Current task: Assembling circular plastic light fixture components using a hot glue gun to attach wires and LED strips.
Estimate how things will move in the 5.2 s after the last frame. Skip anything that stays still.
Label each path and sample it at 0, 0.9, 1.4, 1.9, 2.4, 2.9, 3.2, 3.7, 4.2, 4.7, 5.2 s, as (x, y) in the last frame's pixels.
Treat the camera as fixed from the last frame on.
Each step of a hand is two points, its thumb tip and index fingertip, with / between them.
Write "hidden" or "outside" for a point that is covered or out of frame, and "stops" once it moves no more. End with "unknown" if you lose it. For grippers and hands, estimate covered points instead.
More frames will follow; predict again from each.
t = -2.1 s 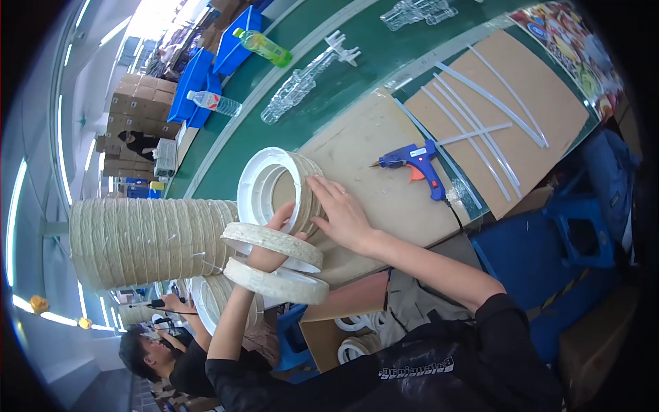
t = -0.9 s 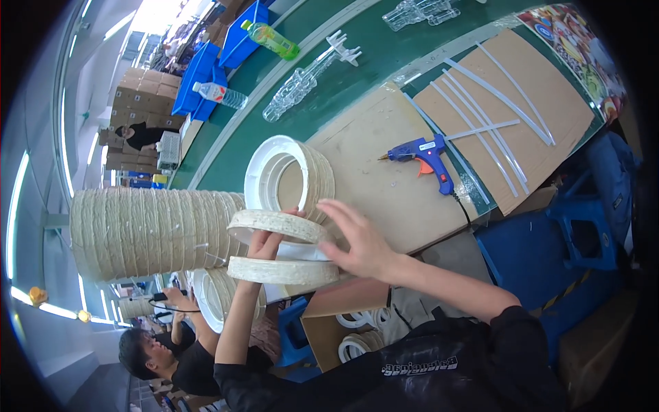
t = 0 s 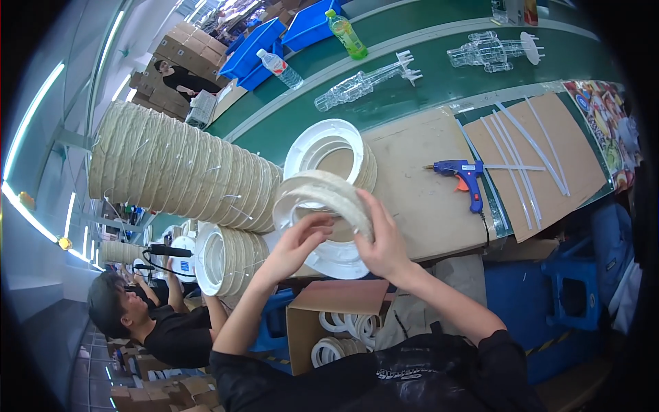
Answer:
white ring with beige wrapped rim: (322, 231) (335, 217) (342, 221) (372, 232) (365, 230) (315, 151) (320, 147) (317, 149) (313, 157) (308, 157) (303, 156)
white ring with beige wrapped rim: (326, 218) (341, 211) (347, 215) (370, 220) (368, 216) (326, 156) (331, 152) (330, 154) (326, 161) (321, 162) (316, 159)
left hand: (319, 236)/(326, 219) (315, 264)/(295, 235) (318, 270)/(284, 234) (351, 295)/(296, 242) (333, 290)/(294, 233) (278, 178)/(285, 174) (282, 175)/(288, 166) (290, 189)/(290, 172) (282, 190)/(279, 171) (277, 188)/(270, 170) (298, 212)/(278, 186)
right hand: (359, 232)/(361, 191) (383, 211)/(386, 173) (396, 202)/(392, 195) (421, 199)/(410, 202) (432, 192)/(426, 184) (353, 95)/(359, 112) (351, 97)/(360, 108) (338, 106)/(342, 115) (343, 106)/(347, 116) (340, 109)/(335, 102) (408, 130)/(397, 109)

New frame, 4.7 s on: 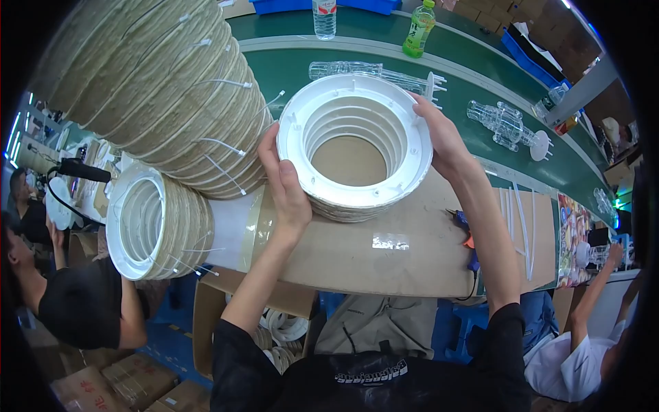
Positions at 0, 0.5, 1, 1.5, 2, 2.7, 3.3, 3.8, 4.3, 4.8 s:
white ring with beige wrapped rim: (354, 141) (357, 139) (364, 141) (466, 230) (447, 258) (462, 243) stops
blue hot glue gun: (465, 227) (465, 227) (465, 227) (477, 227) (510, 231) (494, 230) stops
left hand: (290, 161)/(278, 125) (310, 208)/(300, 161) (347, 206)/(363, 191) (400, 303)/(425, 301) (407, 301)/(421, 295) (367, 304)/(386, 303) (393, 299)/(412, 293) (375, 325)/(381, 314) (382, 333)/(385, 329) (375, 317)/(382, 317)
right hand: (412, 108)/(397, 91) (471, 180)/(469, 151) (478, 267)/(488, 260) (473, 248)/(481, 252) (501, 248)/(502, 255) (445, 286)/(450, 282) (441, 298)/(440, 298) (449, 253)/(463, 254) (444, 253)/(448, 251) (455, 246)/(462, 248)

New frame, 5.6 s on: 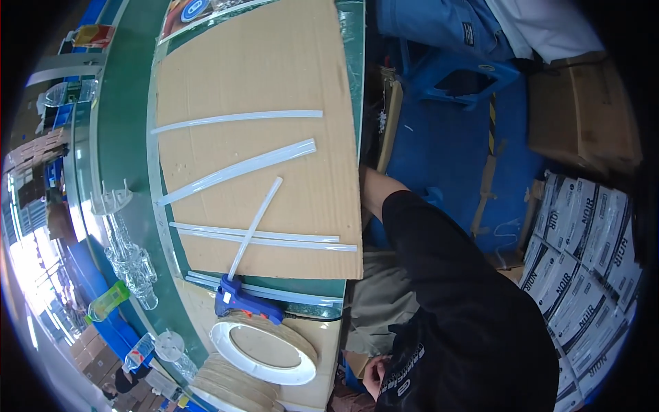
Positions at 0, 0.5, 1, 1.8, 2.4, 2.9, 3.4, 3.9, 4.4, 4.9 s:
blue plastic bin of glue sticks: hidden hidden (372, 150) (477, 214) (420, 231) (434, 232) (492, 202) (488, 175) (411, 158) (411, 150)
translucent glue stick: hidden hidden (412, 195) (412, 195) (496, 306) (508, 296) hidden hidden hidden hidden
left hand: (378, 362)/(379, 358) (379, 354)/(379, 349) (387, 346)/(387, 339) (388, 289)/(394, 254) (385, 308)/(370, 272) (400, 309)/(384, 272) (458, 261)/(447, 214) (455, 243)/(453, 218) (389, 335)/(378, 325) (409, 340)/(403, 328)
right hand: (293, 169)/(295, 159) (291, 130)/(294, 124) (380, 126)/(369, 122) (526, 213)/(506, 194) (527, 309)/(527, 302) (535, 293)/(536, 266) (526, 244)/(516, 224) (507, 220)/(504, 204) (441, 180)/(439, 167) (435, 173)/(442, 172)

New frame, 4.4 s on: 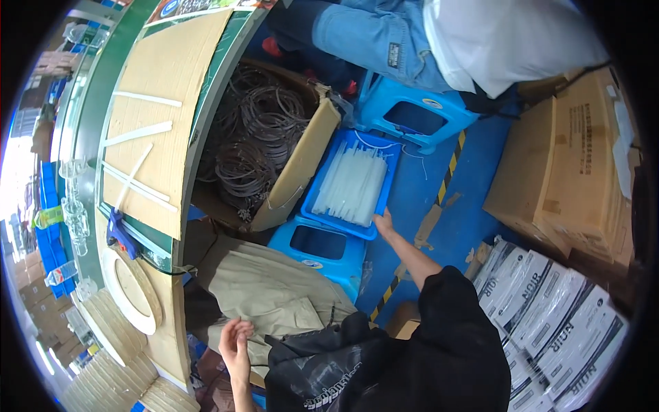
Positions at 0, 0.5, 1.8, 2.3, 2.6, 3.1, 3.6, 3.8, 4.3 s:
blue plastic bin of glue sticks: (352, 183) (358, 176) (348, 170) stops
left hand: (243, 330)/(239, 317) (265, 346)/(264, 332) (258, 351)/(259, 340) (250, 337)/(252, 326) (247, 341)/(248, 330) (242, 336)/(244, 327) (252, 332)/(253, 322) (255, 325)/(258, 316) (230, 273)/(232, 259)
right hand: (375, 213)/(378, 200) (373, 205)/(382, 207) (203, 145)/(206, 135) (222, 167)/(238, 163) (228, 133)/(239, 122) (237, 99)/(237, 92) (220, 90)/(211, 83) (226, 106)/(217, 95) (243, 134)/(250, 125)

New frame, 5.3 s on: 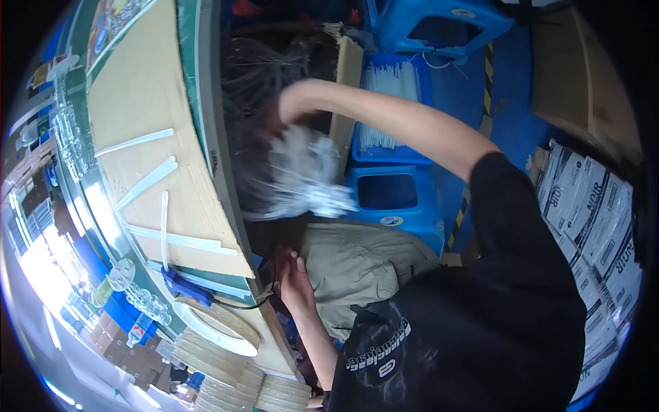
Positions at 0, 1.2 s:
bundle of coiled LED strips: (291, 173) (357, 158)
left hand: (283, 264)/(279, 248) (340, 268)/(347, 251)
right hand: (265, 139)/(270, 141) (348, 142)/(341, 130)

